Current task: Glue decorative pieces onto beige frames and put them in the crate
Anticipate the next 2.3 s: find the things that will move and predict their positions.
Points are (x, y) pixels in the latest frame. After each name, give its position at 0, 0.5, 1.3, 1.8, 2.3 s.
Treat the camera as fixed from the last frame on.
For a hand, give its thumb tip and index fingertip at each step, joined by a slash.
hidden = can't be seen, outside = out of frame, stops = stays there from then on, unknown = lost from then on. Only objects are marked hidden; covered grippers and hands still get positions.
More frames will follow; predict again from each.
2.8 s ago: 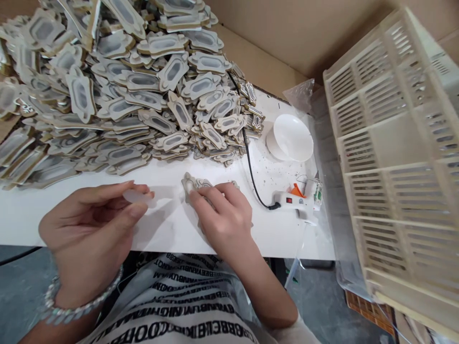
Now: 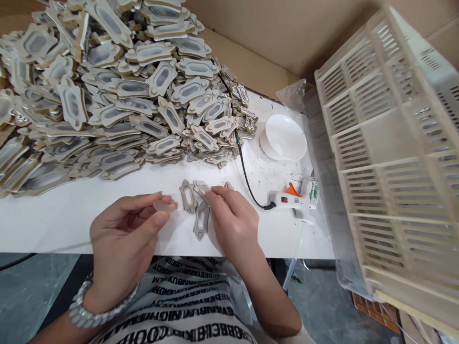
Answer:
translucent oval insert: (163, 205) (164, 207) (169, 213) (230, 198) (229, 198)
left hand: (174, 209)/(156, 197) (171, 211)/(157, 198) (176, 215)/(159, 199) (181, 216)/(162, 205) (178, 218)/(161, 206)
right hand: (214, 196)/(205, 195) (207, 196)/(199, 193) (186, 226)/(176, 219) (239, 198)/(232, 202) (238, 199)/(229, 204)

